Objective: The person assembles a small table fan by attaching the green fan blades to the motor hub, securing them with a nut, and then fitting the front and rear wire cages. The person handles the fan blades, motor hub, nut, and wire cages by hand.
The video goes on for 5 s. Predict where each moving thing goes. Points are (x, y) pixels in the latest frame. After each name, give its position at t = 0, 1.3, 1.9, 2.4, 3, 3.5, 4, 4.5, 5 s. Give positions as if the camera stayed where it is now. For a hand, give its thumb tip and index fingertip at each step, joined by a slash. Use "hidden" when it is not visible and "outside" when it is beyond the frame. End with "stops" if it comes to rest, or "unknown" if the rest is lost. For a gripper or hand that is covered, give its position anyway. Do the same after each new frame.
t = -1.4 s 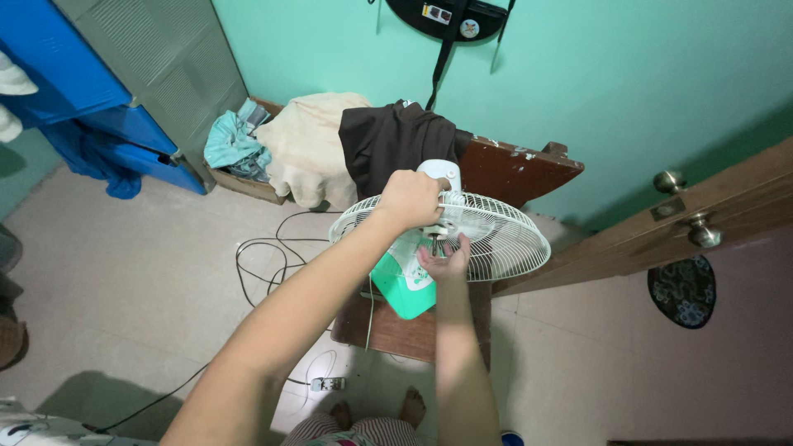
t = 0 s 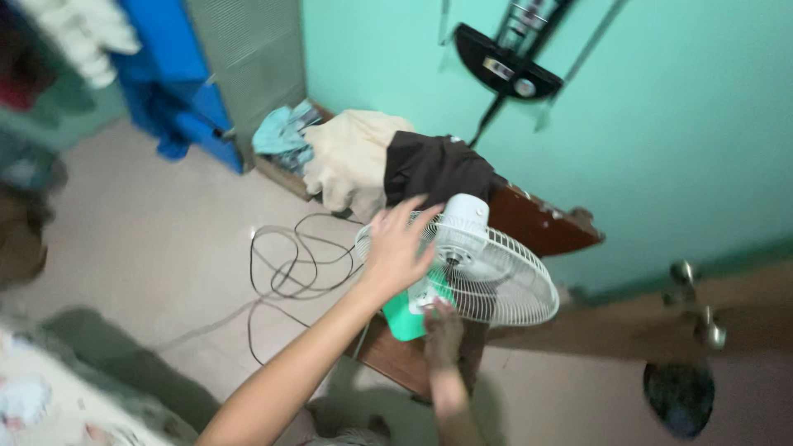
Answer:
white rear wire fan cage: (456, 260) (456, 260) (456, 260) (456, 260) (456, 260) (463, 278) (457, 278) (455, 287) (457, 315)
left hand: (433, 250)/(434, 214) outside outside (246, 417)/(241, 405) (421, 320)/(423, 310) (443, 305)/(446, 301) (454, 290)/(458, 294) (457, 288)/(458, 298) (408, 349)/(399, 360)
right hand: (434, 308)/(437, 299) outside outside (253, 406)/(247, 398) (470, 349)/(473, 339) (513, 285)/(526, 265) (493, 263)/(479, 240) (495, 272)/(476, 249) (505, 294)/(485, 271)

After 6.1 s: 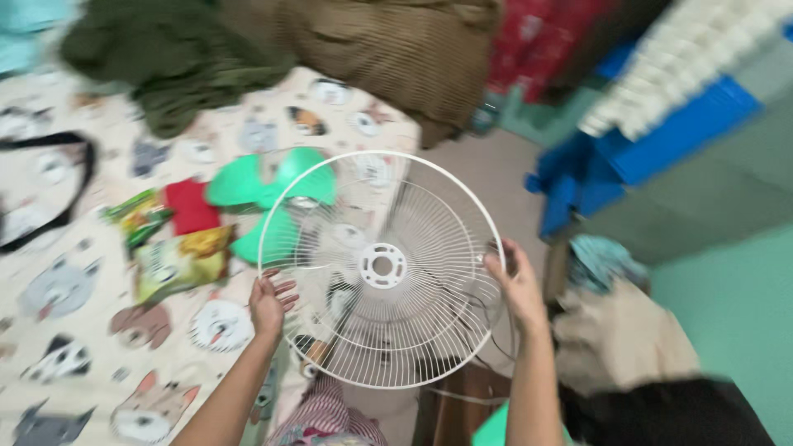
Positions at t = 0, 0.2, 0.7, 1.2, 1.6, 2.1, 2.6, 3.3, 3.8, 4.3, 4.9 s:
white rear wire fan cage: (383, 265) (309, 272) (174, 393) (147, 388) (127, 361) (127, 361) (127, 361) hidden hidden hidden hidden
fan body with green base and white motor: outside outside outside outside outside outside outside outside outside outside (541, 429)
left hand: (264, 280)/(277, 274) (197, 339)/(210, 327) outside outside/(189, 445) (304, 338)/(313, 336) (471, 441)/(481, 443) outside (547, 428)/(542, 421) (496, 438)/(491, 414) (498, 445)/(490, 420) (453, 396)/(456, 386)
right hand: (487, 262)/(496, 244) (410, 280)/(416, 261) (289, 330)/(276, 313) (267, 362)/(254, 350) (304, 334)/(301, 326) outside/(490, 434) outside outside outside outside (464, 391)/(470, 382)

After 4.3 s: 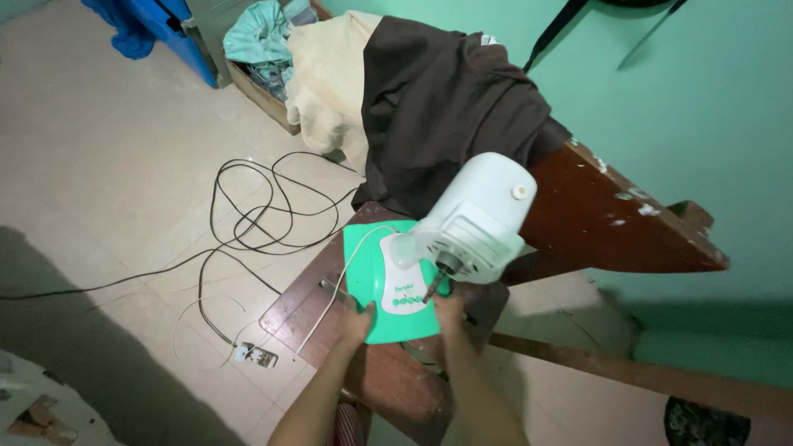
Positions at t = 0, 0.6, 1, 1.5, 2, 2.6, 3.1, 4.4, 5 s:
white rear wire fan cage: hidden hidden hidden outside outside outside outside (564, 224) (586, 220)
fan body with green base and white motor: (415, 258) (474, 231) stops
left hand: (374, 301)/(349, 290) (259, 398)/(255, 375) outside outside outside outside outside (367, 179)/(357, 170) (383, 178)/(374, 169)
right hand: (426, 288)/(442, 282) (260, 372)/(251, 358) outside outside outside outside (437, 366)/(425, 344) (586, 341)/(580, 328) (603, 333)/(595, 321)

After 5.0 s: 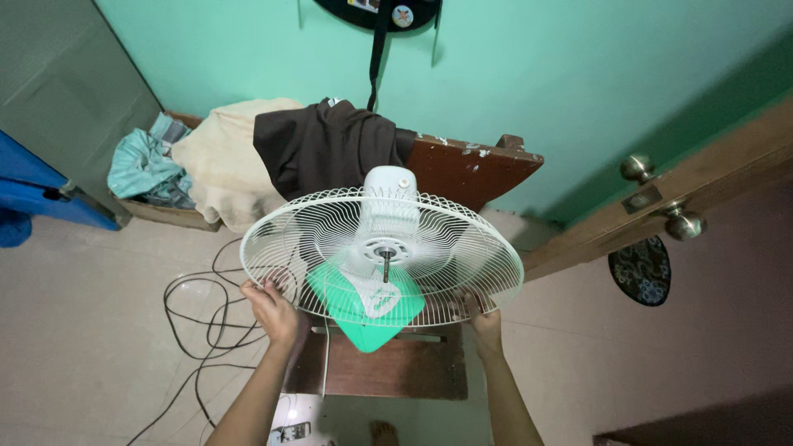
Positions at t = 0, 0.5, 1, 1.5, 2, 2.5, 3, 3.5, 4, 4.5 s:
left hand: (268, 282)/(259, 279) (268, 280)/(259, 276) (286, 282)/(252, 284) (379, 258)/(376, 246) (394, 261)/(377, 242) (385, 257)/(375, 242) (383, 257)/(375, 243) (383, 255)/(374, 241) (384, 254)/(375, 239) (387, 244)/(370, 241)
right hand: (469, 296)/(466, 289) (467, 290)/(466, 283) (468, 287)/(465, 285) (471, 281)/(469, 275) (456, 289)/(464, 276) (413, 293)/(410, 288) (419, 262)/(409, 259) (459, 236)/(451, 202) (487, 237)/(469, 207) (479, 225)/(465, 201)

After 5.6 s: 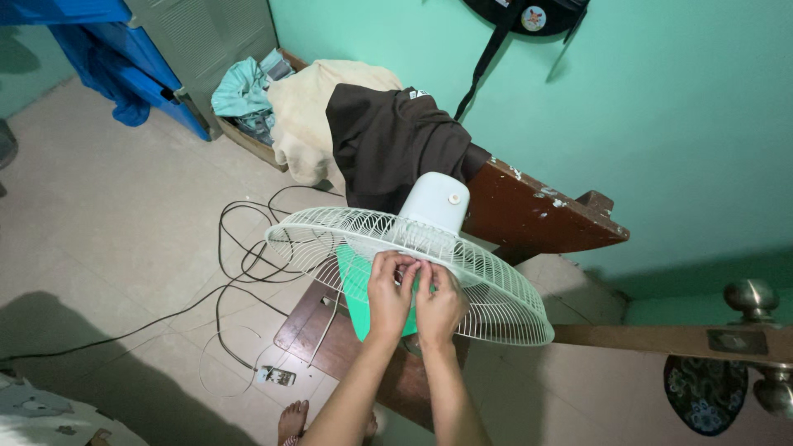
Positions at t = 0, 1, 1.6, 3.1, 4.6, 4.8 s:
white rear wire fan cage: (409, 266) (415, 268) (419, 270) (423, 266) stops
left hand: (415, 266)/(409, 262) (408, 261)/(398, 258) (410, 263)/(396, 258) (437, 272)/(393, 250) (444, 271)/(383, 241) (443, 273)/(379, 242)
right hand: (425, 265)/(427, 266) (418, 336)/(418, 322) (434, 185)/(447, 174) (428, 191)/(443, 189) (424, 194)/(442, 187) (427, 195)/(444, 181)

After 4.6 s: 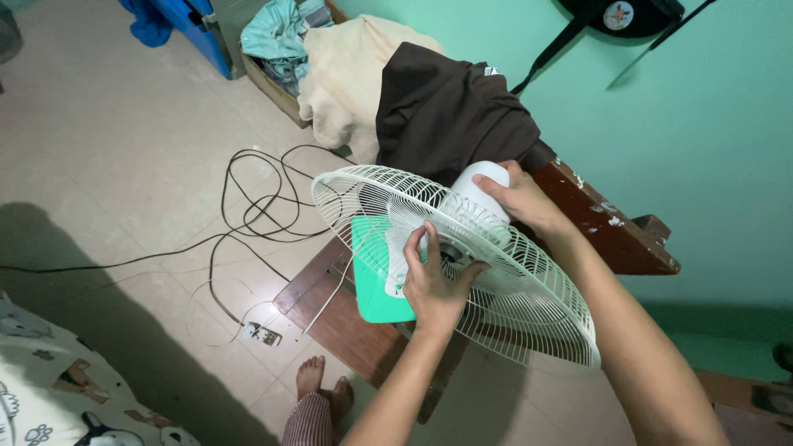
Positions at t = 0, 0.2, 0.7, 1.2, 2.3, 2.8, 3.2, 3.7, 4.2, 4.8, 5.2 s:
white rear wire fan cage: (452, 254) (451, 255) (449, 259) (467, 264) stops
white plastic fan nut: hidden hidden hidden hidden outside outside outside (380, 320) (453, 295) (466, 272) (466, 272)
thin white tie strip: hidden hidden hidden hidden outside outside outside (328, 425) (487, 351) (473, 341) (472, 348)
left hand: (485, 267)/(425, 221) (483, 269)/(422, 222) (478, 286)/(422, 238) (427, 349)/(409, 300) outside outside outside (384, 340)/(363, 299) (462, 307)/(442, 278) (477, 286)/(452, 258) (475, 287)/(453, 260)
right hand: (477, 178)/(492, 173) (482, 179)/(495, 166) (563, 194)/(569, 156) (512, 272)/(531, 210) outside outside (175, 394)/(170, 400) (407, 323)/(404, 312) (468, 350)/(466, 343) (473, 341)/(470, 332) (475, 351)/(475, 343)

